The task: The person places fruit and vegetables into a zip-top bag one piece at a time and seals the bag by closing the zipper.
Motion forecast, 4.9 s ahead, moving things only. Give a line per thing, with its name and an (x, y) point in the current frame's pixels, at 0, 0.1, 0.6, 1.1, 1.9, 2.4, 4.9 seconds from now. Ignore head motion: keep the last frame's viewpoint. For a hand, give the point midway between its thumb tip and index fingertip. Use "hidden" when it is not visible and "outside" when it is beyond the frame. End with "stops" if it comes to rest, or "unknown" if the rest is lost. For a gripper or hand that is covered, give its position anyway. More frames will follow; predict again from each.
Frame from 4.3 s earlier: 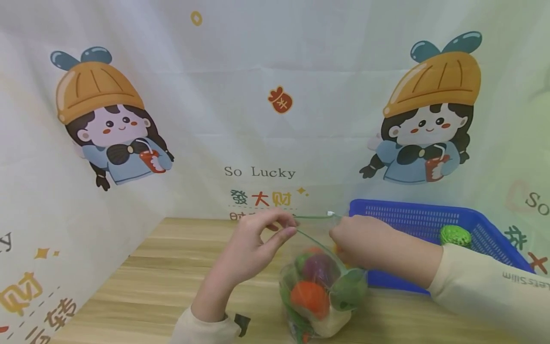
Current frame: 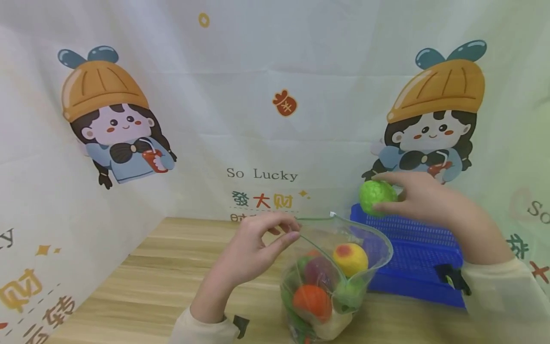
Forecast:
bumpy light green fruit: (377, 197) (380, 193) (323, 277) (332, 287) (325, 241) (328, 244) (330, 239)
right hand: (359, 194) (361, 190) (347, 216) (317, 269) (313, 242) (316, 238) unknown

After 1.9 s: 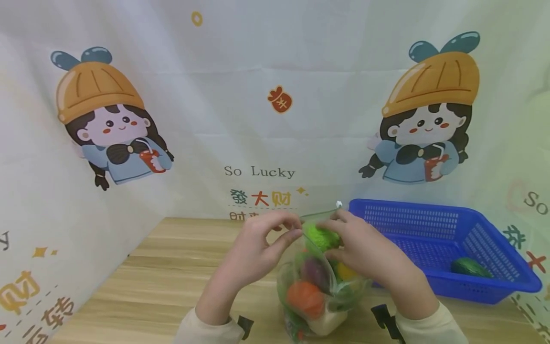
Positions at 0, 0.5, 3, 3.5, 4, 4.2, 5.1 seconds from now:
dark green avocado: (470, 269) (470, 269) hidden hidden (434, 218) (411, 195) (317, 239)

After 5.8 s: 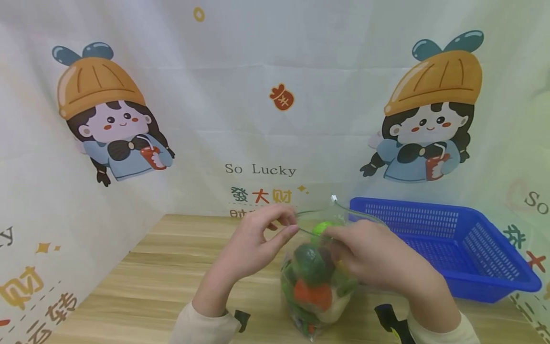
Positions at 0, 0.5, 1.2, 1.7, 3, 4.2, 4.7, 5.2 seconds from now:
clear zip-top bag: (321, 268) (312, 264) (315, 287) (306, 270) (308, 257) (312, 263) (308, 263) (307, 260)
bumpy light green fruit: (324, 231) (298, 235) (316, 257) (290, 247) (290, 241) (298, 246) (294, 244) (290, 245)
dark green avocado: (313, 264) (306, 269) (286, 310) (308, 287) (337, 254) hidden (343, 257) (340, 258)
yellow peach: (336, 247) (327, 239) (325, 247) (324, 252) (322, 235) (321, 243) stops
left hand: (289, 224) (281, 226) (299, 233) (267, 212) (264, 218) (271, 229) (245, 216) (236, 212)
right hand: (311, 242) (310, 222) (301, 294) (322, 235) (324, 213) (298, 221) (337, 210) (361, 205)

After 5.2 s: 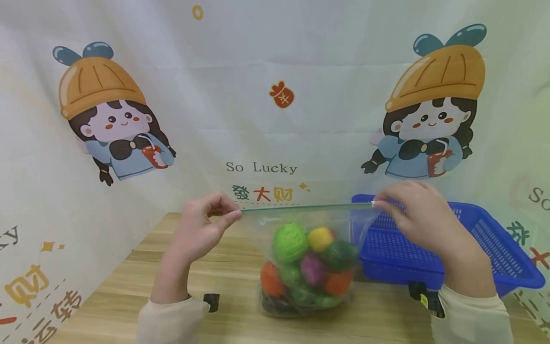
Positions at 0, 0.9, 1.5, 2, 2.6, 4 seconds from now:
clear zip-top bag: (308, 258) (304, 259) (300, 253) (287, 244) (300, 252) (303, 260)
bumpy light green fruit: (290, 243) (293, 237) (287, 232) (270, 227) (285, 224) (283, 224)
dark green avocado: (340, 255) (338, 249) (333, 235) (308, 216) (325, 228) (324, 224)
yellow peach: (321, 240) (320, 238) (312, 229) (291, 219) (309, 229) hidden
left hand: (236, 210) (245, 196) (246, 202) (265, 226) (280, 242) (288, 237)
right hand: (362, 203) (345, 197) (301, 265) (287, 251) (288, 264) (292, 247)

